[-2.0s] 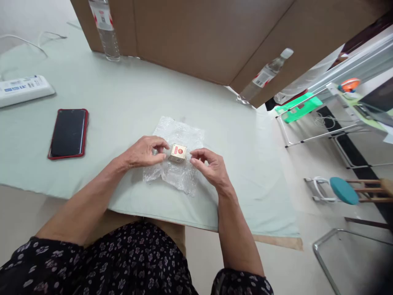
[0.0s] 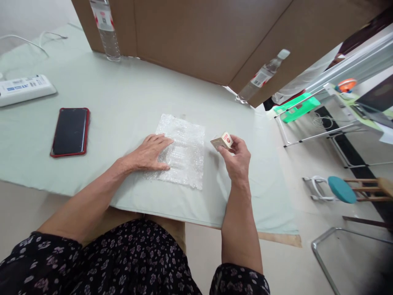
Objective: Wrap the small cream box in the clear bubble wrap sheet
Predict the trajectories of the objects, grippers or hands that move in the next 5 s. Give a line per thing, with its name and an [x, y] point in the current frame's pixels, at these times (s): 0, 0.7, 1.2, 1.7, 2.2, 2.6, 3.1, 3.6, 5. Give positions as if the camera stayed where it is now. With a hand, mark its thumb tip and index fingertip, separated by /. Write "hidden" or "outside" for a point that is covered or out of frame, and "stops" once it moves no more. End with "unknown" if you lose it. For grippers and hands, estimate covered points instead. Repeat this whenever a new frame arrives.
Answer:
small cream box with red logo: [222, 143] [180, 153] stops
clear bubble wrap sheet: [178, 152] [178, 152] [178, 152] [178, 152] [178, 152] [178, 152] [178, 148] [181, 141] [183, 142]
right hand: [218, 147]/[226, 136] [180, 159]/[181, 144] [180, 160]/[180, 144] [179, 160]/[180, 144] [179, 161]/[179, 144] [185, 160]/[187, 146] [179, 177]/[178, 180] [183, 167]/[180, 169] [185, 154]/[187, 157]

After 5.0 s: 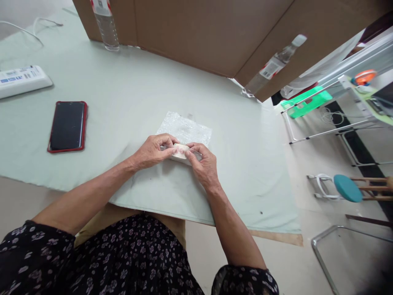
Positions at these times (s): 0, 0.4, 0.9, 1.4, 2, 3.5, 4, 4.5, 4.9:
small cream box with red logo: [180, 152] [180, 154] [179, 157] [179, 157] [177, 157] hidden hidden [186, 156] [185, 160]
clear bubble wrap sheet: [184, 138] [183, 140] [183, 143] [184, 145] [184, 143] [184, 141] [186, 143] [192, 149] [192, 149]
left hand: [177, 150]/[171, 153] [176, 150]/[171, 153] [178, 151]/[171, 154] [178, 152]/[172, 153] [177, 151]/[174, 151] [167, 150]/[159, 148] [175, 150]/[176, 149] [179, 155]/[181, 155] [181, 156]/[182, 155]
right hand: [186, 151]/[188, 154] [186, 152]/[189, 156] [186, 153]/[187, 157] [191, 158]/[197, 162] [178, 160]/[177, 159] [177, 159]/[173, 155] [178, 162]/[178, 162] [210, 156]/[208, 152] [195, 158]/[210, 145]

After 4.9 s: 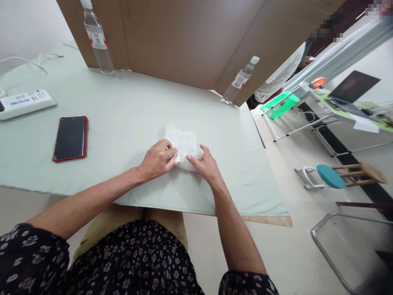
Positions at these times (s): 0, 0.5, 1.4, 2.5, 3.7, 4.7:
clear bubble wrap sheet: [184, 150] [181, 147] [178, 143] [176, 146] stops
left hand: [175, 154]/[176, 154] [174, 156]/[177, 156] [174, 157]/[180, 141] [174, 155]/[175, 147] stops
right hand: [187, 156]/[199, 145] [186, 155]/[195, 139] [178, 147]/[185, 137] [177, 145]/[181, 142] [176, 137]/[176, 140] [177, 146]/[176, 146]

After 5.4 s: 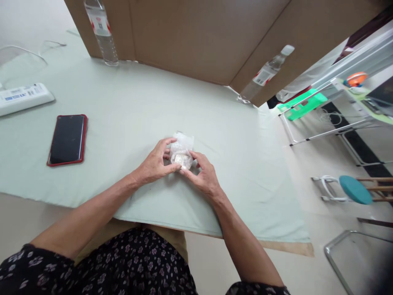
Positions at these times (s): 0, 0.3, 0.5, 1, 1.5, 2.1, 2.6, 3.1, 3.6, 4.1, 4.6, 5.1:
small cream box with red logo: [181, 161] [180, 165] [180, 166] [180, 167] [180, 167] [182, 166] [182, 165] [183, 165] [177, 168] stops
clear bubble wrap sheet: [182, 153] [181, 154] [181, 155] [181, 156] [182, 156] [183, 155] [183, 159] [183, 158] [178, 161] [178, 162] [178, 162] [180, 164]
left hand: [180, 166]/[178, 141] [179, 165]/[180, 160] [179, 166]/[180, 161] [179, 168]/[182, 161] [178, 169]/[182, 162] [180, 168]/[184, 161] [180, 165]/[183, 160] [181, 163]/[174, 137] [180, 163]/[176, 140] [180, 166]/[177, 141] stops
right hand: [180, 169]/[184, 152] [184, 164]/[184, 153] [184, 163]/[178, 159] [186, 159]/[179, 161] [186, 158]/[184, 161] [196, 154]/[195, 149] [185, 151]/[185, 154] [177, 172]/[182, 155] [183, 166]/[186, 151] [189, 159]/[187, 151] [185, 154]/[182, 152] [182, 153]/[186, 156]

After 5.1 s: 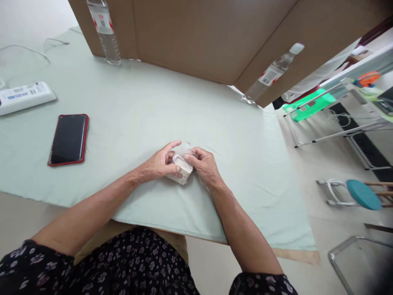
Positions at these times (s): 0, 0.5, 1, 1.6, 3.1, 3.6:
small cream box with red logo: [181, 171] [180, 171] [181, 170] [180, 167] [175, 166] [173, 166]
left hand: [182, 170]/[181, 142] [180, 172]/[182, 142] [182, 169]/[183, 145] [183, 161]/[181, 145] [173, 157]/[177, 151] [172, 158]/[174, 156]
right hand: [183, 155]/[187, 158] [187, 149]/[185, 151] [190, 148]/[191, 153] [186, 152]/[187, 158] [179, 156]/[176, 157] [177, 165]/[174, 161]

